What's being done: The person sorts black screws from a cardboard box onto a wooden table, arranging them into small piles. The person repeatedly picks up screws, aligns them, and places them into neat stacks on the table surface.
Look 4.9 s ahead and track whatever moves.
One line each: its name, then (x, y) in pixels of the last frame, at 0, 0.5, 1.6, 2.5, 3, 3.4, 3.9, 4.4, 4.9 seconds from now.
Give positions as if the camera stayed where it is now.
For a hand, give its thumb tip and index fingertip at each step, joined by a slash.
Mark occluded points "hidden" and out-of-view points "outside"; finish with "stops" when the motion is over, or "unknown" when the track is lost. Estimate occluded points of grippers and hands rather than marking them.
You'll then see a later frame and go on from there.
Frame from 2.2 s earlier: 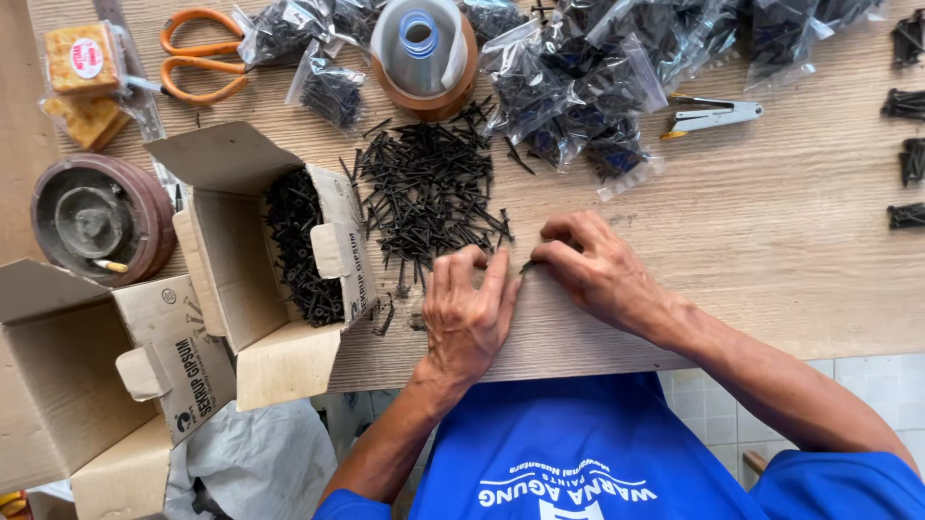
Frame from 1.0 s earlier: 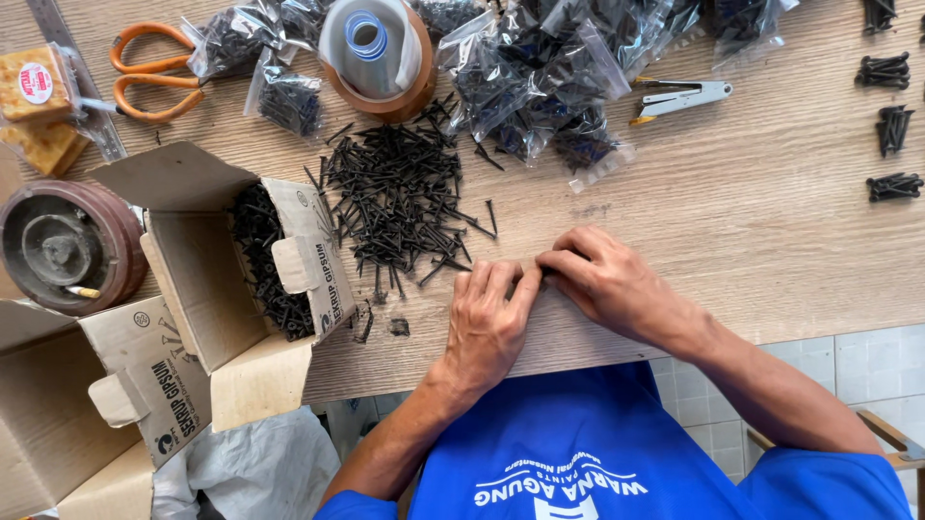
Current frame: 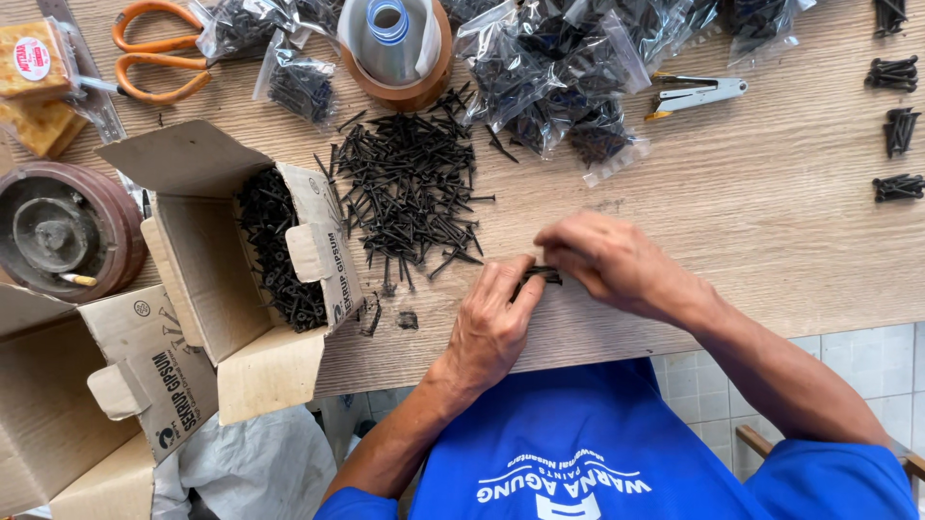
left hand: (525, 281)/(542, 280) (526, 284)/(544, 281) (530, 285)/(544, 281) (531, 282)/(546, 281) (530, 284)/(544, 283) (531, 282)/(544, 280) (530, 282)/(544, 282) (529, 281)/(545, 281) (528, 279)/(529, 248)
right hand: (550, 254)/(544, 249) (503, 155)/(484, 132) (553, 183)/(548, 185) (488, 214)/(484, 205) (486, 221)/(485, 181) (519, 180)/(514, 173) (514, 185)/(500, 182) (492, 196)/(500, 198) (538, 250)/(540, 247)

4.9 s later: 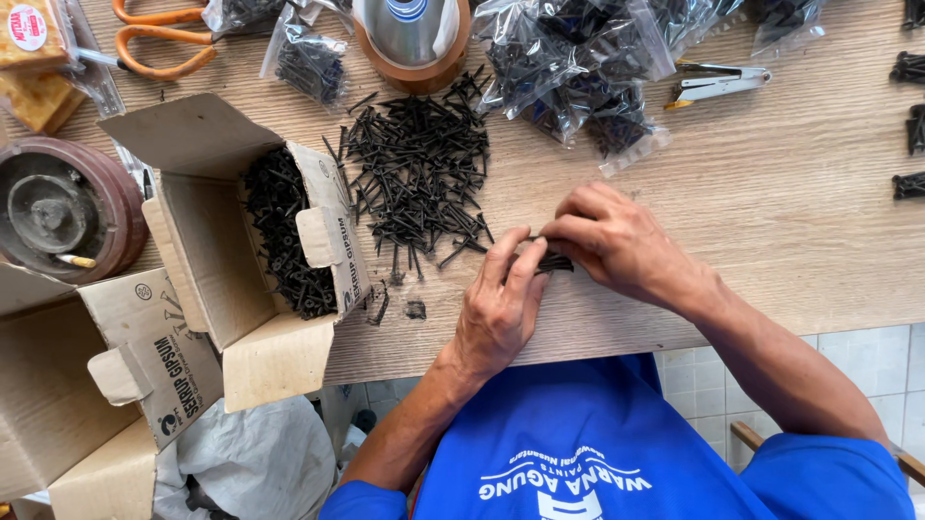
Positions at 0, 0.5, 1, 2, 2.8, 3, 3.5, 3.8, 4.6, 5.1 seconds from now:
bunch of black screws: (554, 261) (568, 268) (690, 257) outside outside outside hidden hidden hidden hidden
bunch of black screws: hidden hidden hidden hidden hidden hidden hidden (468, 248) (480, 279) (510, 279)
left hand: (541, 269)/(543, 238) (557, 279)/(572, 258) (675, 278)/(699, 240) (891, 278)/outside (883, 280)/outside (806, 309)/(852, 258) (472, 275)/(468, 250) (447, 278)/(454, 263) (459, 284)/(477, 267) (495, 281)/(509, 267)
right hand: (549, 241)/(551, 238) (578, 268)/(563, 259) (708, 257)/(696, 247) outside outside (911, 240)/outside (532, 267)/(526, 251) (483, 249)/(485, 246) (494, 235)/(491, 230) (534, 235)/(527, 225)

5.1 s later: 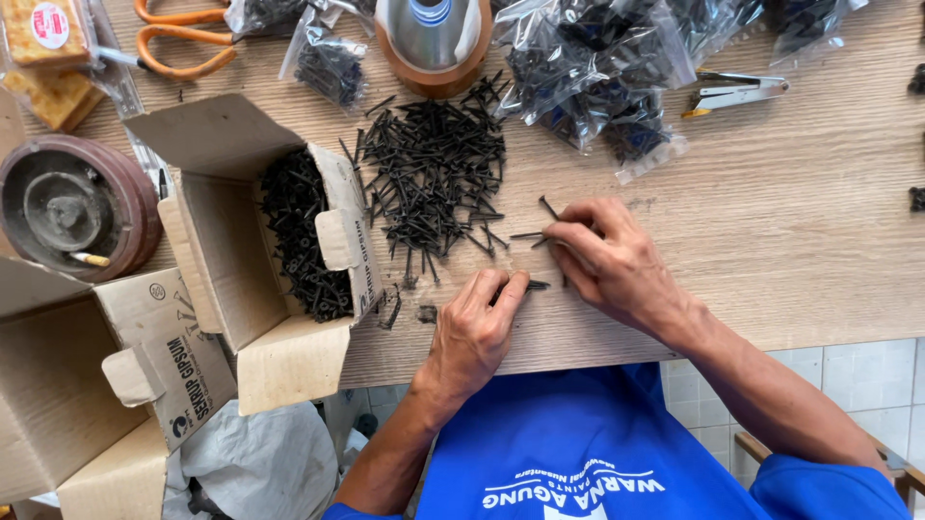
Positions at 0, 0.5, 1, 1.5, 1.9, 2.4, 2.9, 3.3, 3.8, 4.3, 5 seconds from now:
bunch of black screws: (530, 286) (555, 311) (552, 298) (555, 299) (553, 305) (551, 313) (557, 306) (546, 295) (566, 290) (657, 278) (871, 50)
left hand: (515, 288)/(529, 274) (532, 312)/(550, 306) (548, 304)/(552, 279) (552, 307)/(554, 292) (549, 306)/(546, 312) (547, 314)/(546, 318) (549, 310)/(554, 299) (546, 305)/(544, 269) (554, 304)/(563, 283) (637, 295)/(655, 272) (821, 127)/(867, 47)
right hand: (554, 243)/(547, 232) (577, 274)/(569, 255) (562, 297)/(557, 292) (543, 218)/(540, 202) (500, 239)/(507, 234) (513, 264)/(522, 265) (546, 232)/(541, 231) (558, 298)/(546, 294) (586, 316)/(564, 302) (685, 309)/(651, 286) (858, 67)/(868, 55)

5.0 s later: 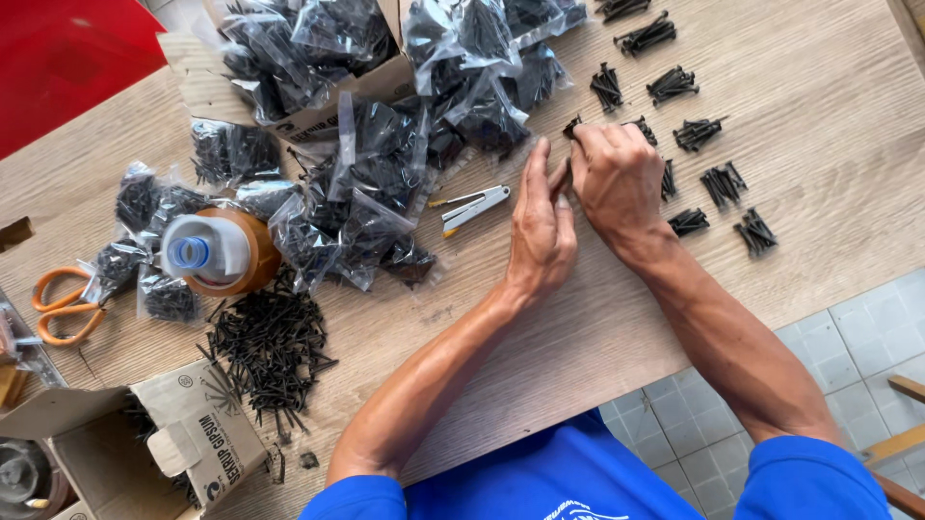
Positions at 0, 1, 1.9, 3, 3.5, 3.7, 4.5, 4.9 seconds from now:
bunch of black screws: hidden hidden (372, 364) (402, 396) (441, 377) (440, 379) (445, 392) (439, 421)
left hand: (558, 202)/(546, 143) (500, 282)/(508, 221) (351, 408)/(341, 388) (410, 402)/(404, 389) (442, 388)/(428, 373) (429, 392)/(429, 388) (424, 403)/(430, 382) (431, 436)/(438, 428)
right hand: (573, 142)/(574, 132) (584, 153)/(572, 143) (394, 374)/(382, 362) (449, 372)/(450, 364) (451, 380)/(445, 366) (457, 373)/(452, 365) (460, 385)/(444, 383) (444, 385)/(434, 374)

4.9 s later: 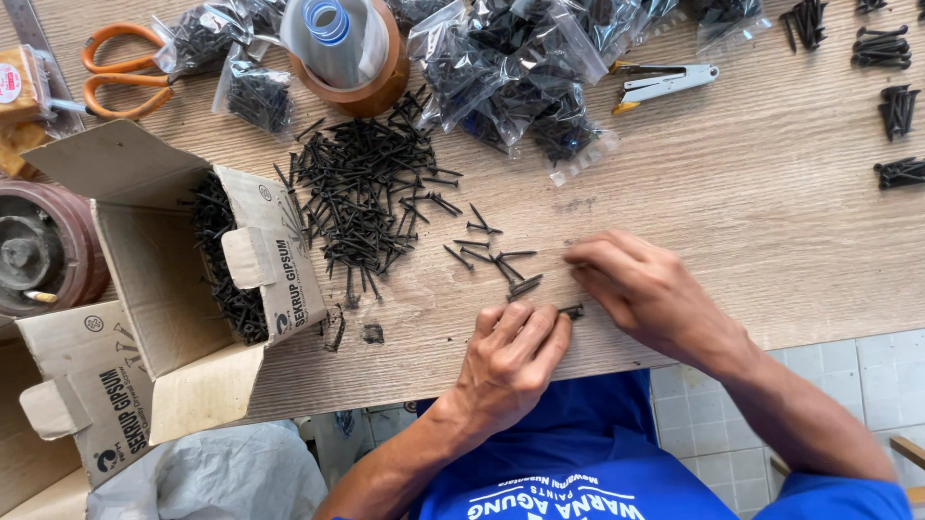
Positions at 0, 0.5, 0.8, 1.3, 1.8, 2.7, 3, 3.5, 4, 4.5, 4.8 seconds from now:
bunch of black screws: (569, 311) (548, 316) (534, 319) (508, 331) (500, 336) (500, 330) stops
left hand: (557, 324)/(564, 319) (537, 329)/(545, 322) (521, 330)/(539, 302) (501, 333)/(512, 316) (502, 345)/(494, 318) (498, 347)/(488, 309) (492, 343)/(487, 320) (493, 343)/(490, 322) (489, 343)/(490, 325) (475, 337)/(495, 329) (478, 339)/(501, 331)
right hand: (578, 275)/(568, 260) (591, 259)/(607, 257) (548, 319)/(558, 314) (531, 294)/(535, 289) (504, 277)/(508, 265) (542, 294)/(526, 283) (532, 312)/(516, 301) (531, 325)/(516, 311) (536, 323)/(520, 312) (527, 322)/(505, 312) (539, 294)/(534, 276)

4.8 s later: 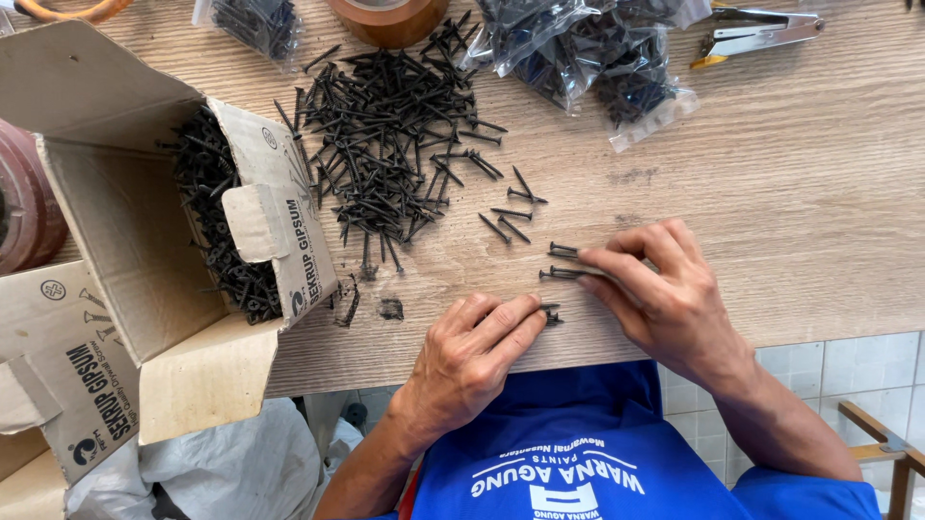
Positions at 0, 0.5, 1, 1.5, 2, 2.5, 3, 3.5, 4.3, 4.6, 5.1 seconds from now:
bunch of black screws: (549, 313) (548, 315) (545, 317) (550, 315) (564, 298) (673, 256) (874, 96) (917, 54) outside stops
bunch of black screws: hidden hidden hidden hidden (519, 198) (519, 198) (519, 198) (519, 198) (519, 198) (519, 198) (500, 258)
left hand: (519, 322)/(543, 315) (520, 325)/(542, 317) (520, 324)/(542, 316) (521, 325)/(543, 317) (552, 313)/(555, 274) (637, 271)/(670, 242) (849, 154)/(889, 55) (859, 125)/(903, 28) (668, 268)/(686, 238) (456, 266)/(438, 251) (490, 269)/(496, 230)
right hand: (586, 275)/(584, 255) (568, 259)/(575, 235) (541, 228)/(553, 228) (576, 265)/(585, 219) (567, 315)/(559, 274) (689, 264)/(663, 247) (867, 112)/(878, 71) (906, 68)/(920, 22) (688, 214)/(671, 197) (543, 230)/(558, 203) (515, 258)/(511, 249)

